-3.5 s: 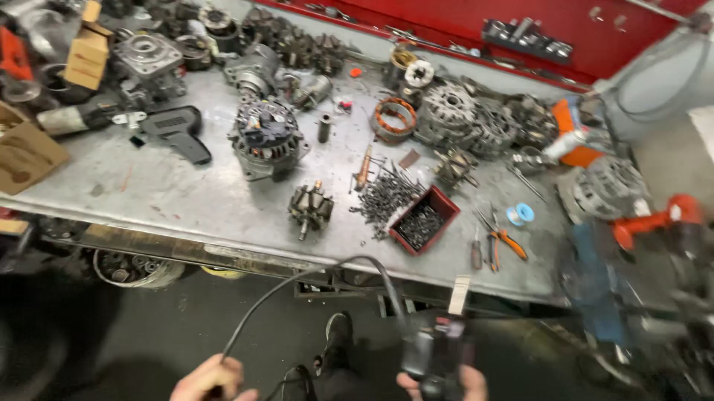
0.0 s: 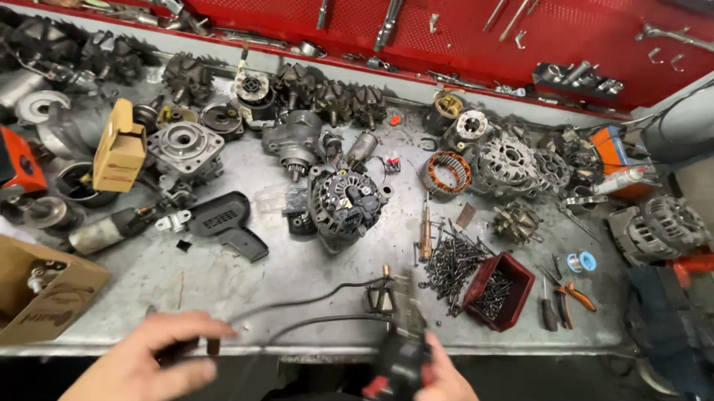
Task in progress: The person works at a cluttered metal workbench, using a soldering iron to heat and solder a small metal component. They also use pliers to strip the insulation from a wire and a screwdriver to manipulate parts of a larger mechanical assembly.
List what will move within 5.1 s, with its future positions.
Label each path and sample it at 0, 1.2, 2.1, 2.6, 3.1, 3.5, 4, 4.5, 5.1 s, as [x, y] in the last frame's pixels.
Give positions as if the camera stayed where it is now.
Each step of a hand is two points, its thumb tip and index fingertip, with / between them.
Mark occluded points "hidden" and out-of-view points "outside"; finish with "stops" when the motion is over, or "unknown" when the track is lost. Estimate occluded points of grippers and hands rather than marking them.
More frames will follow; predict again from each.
black soldering gun with red label: [399, 359] [381, 372] [276, 339] [258, 352] [235, 369] [213, 386] [246, 387] [276, 355] [283, 332]
claw-pole rotor with copper slip rings: [386, 299] [386, 299] [386, 299] [398, 317] [393, 310] [372, 280] [351, 282] [351, 278] [376, 315]
left hand: [213, 352]/[230, 318] outside/[378, 328] [273, 328]/[306, 322] unknown
right hand: [410, 391]/[402, 319] [388, 382]/[394, 345] [432, 362]/[450, 336] [401, 329]/[432, 303] [375, 333]/[412, 295] [353, 302]/[387, 264] [326, 297]/[375, 270] [328, 293]/[377, 264] [359, 335]/[398, 299]

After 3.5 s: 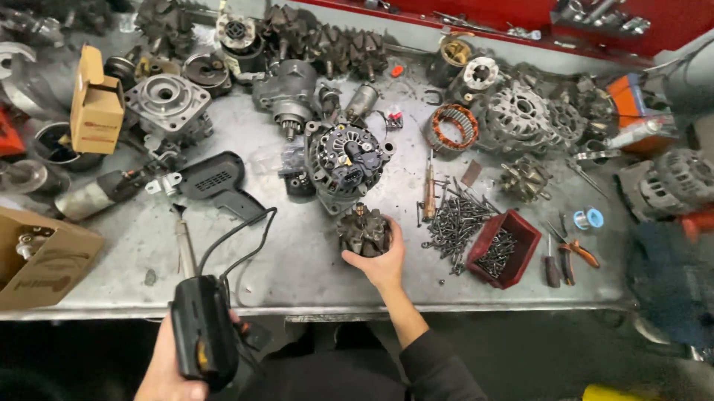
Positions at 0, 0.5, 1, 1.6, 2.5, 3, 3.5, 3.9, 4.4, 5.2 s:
black soldering gun with red label: [203, 329] [238, 330] [266, 302] [275, 281] [271, 285] stops
claw-pole rotor with copper slip rings: [364, 233] [341, 234] [341, 230] [368, 265] [455, 301] [454, 303] [395, 332] [376, 333] [374, 330] [369, 324]
dark-handled screwdriver: [551, 265] [551, 265] [551, 265] [551, 265] [551, 271] [575, 294] [440, 342] [417, 348] stops
left hand: [202, 388]/[210, 294] [242, 388]/[216, 296] [283, 338]/[248, 271] [290, 296]/[258, 252] [445, 352]/[434, 283] [452, 356]/[441, 287] [409, 378]/[390, 317] [390, 379]/[372, 319] [387, 375]/[370, 316] [383, 371]/[365, 313]
right hand: [345, 254]/[379, 218] [317, 249]/[367, 223] [319, 245]/[369, 217] [350, 285]/[390, 251] [538, 273]/[554, 275] [577, 298]/[566, 283] [455, 358]/[441, 336] [430, 365]/[421, 345] [428, 370]/[422, 351] [429, 363]/[423, 349]

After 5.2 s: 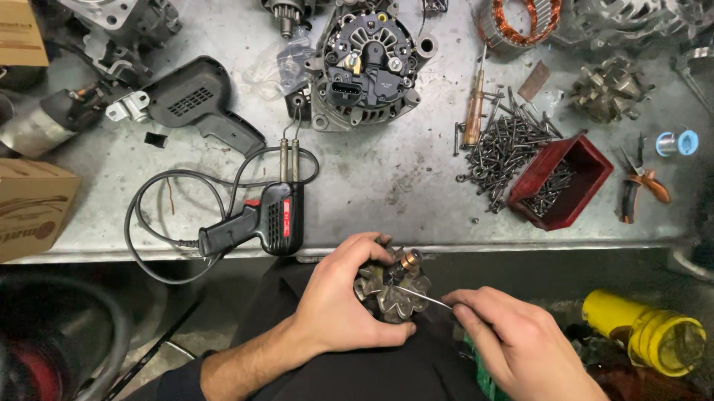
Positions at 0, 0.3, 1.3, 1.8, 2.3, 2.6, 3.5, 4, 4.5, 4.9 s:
dark-handled screwdriver: [450, 306] [443, 304] [443, 298] [441, 297] [439, 297] [436, 293] stops
left hand: [407, 326]/[386, 262] [405, 324]/[385, 260] [403, 320]/[383, 258] [402, 320]/[382, 257] [403, 318]/[382, 257] [403, 316]/[381, 257] stops
right hand: [461, 317]/[454, 301] [453, 316]/[447, 298] [455, 311]/[450, 295] [452, 308]/[447, 294] [450, 305]/[444, 293] [447, 307]/[439, 288] [449, 299]/[443, 290] [450, 299]/[443, 290] [444, 296]/[438, 288] [450, 301]/[445, 289]

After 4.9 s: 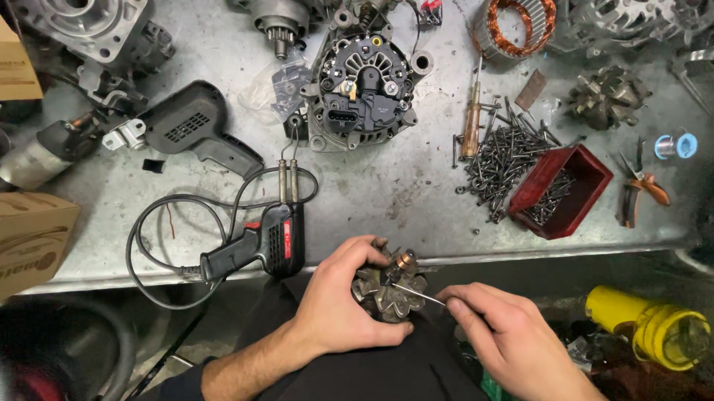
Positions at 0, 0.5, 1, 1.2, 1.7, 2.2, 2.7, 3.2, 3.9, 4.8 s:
claw-pole rotor with copper slip rings: [389, 290] [390, 289] [391, 286] [390, 285] [388, 284] [386, 284] [356, 281] [353, 288] [353, 307] [367, 318]
dark-handled screwdriver: [444, 304] [436, 301] [430, 304] [429, 308] [432, 311] [436, 312] [493, 294] [466, 314] [429, 317] [426, 335]
left hand: [404, 324]/[382, 265] [403, 324]/[382, 263] [404, 322]/[383, 262] [404, 322]/[382, 261] [402, 320]/[380, 261] [402, 321]/[378, 262] [339, 321]/[358, 220] [366, 318]/[377, 323] [361, 341]/[356, 346] [368, 356]/[365, 352]
right hand: [453, 310]/[448, 298] [447, 325]/[442, 294] [445, 327]/[439, 301] [445, 331]/[439, 307] [439, 328]/[438, 314] [438, 329]/[439, 316] [502, 305]/[501, 282] [476, 324]/[470, 292] [451, 335]/[437, 299] [487, 370]/[446, 317]

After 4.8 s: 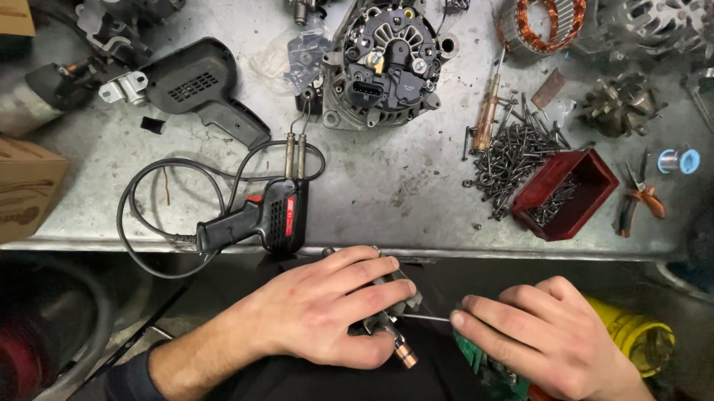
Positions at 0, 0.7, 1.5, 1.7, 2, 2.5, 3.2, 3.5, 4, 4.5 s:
claw-pole rotor with copper slip rings: [382, 301] [381, 299] [375, 294] [382, 223] [387, 199] [397, 192] [387, 155] [390, 153] [388, 164] [405, 162]
dark-handled screwdriver: [450, 320] [439, 321] [524, 262] [523, 183] [459, 141] [449, 123] stops
left hand: [380, 339]/[380, 334] [380, 342]/[380, 333] [369, 322]/[372, 278] [384, 261]/[364, 202] [397, 228]/[370, 182] [403, 211]/[378, 177] [409, 170]/[351, 125] [409, 169]/[350, 125] [387, 183]/[360, 152] [338, 129]/[328, 120]
right hand: [498, 361]/[462, 307] [488, 370]/[456, 324] [511, 277]/[504, 247] [497, 196]/[504, 176] [442, 162]/[451, 144] [391, 237]/[420, 165] [375, 189]/[420, 140] [371, 185]/[420, 139] [368, 188]/[415, 147] [384, 184]/[434, 156]

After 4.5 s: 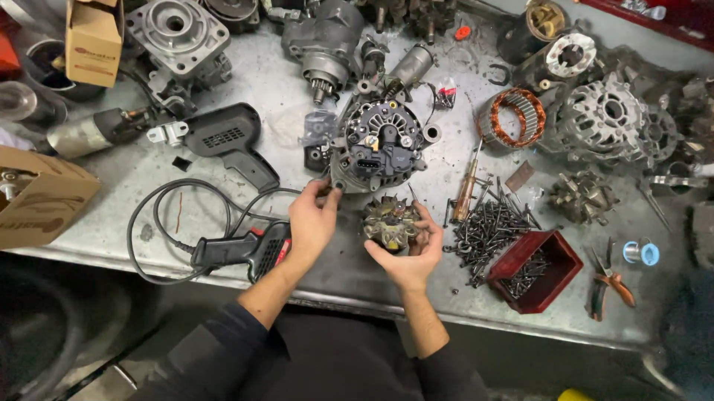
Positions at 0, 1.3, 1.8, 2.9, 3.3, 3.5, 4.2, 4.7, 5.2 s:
black soldering gun with red label: [269, 250] [269, 250] [269, 250] [269, 250] [269, 250] [269, 250] [274, 259] [261, 287] outside
left hand: [337, 191]/[330, 182] [348, 183]/[345, 175] [345, 200]/[334, 184] [336, 238]/[331, 223] [327, 210]/[336, 173] [334, 214]/[339, 178] [234, 277]/[260, 228] [224, 295]/[239, 251] [207, 378]/[158, 353]
right hand: [371, 242]/[416, 222] [369, 239]/[412, 216] [362, 236]/[413, 191] [358, 240]/[404, 191] [360, 236]/[409, 196] [359, 235]/[408, 195] [386, 264]/[406, 246] [373, 273]/[383, 262] [249, 309]/[231, 268]

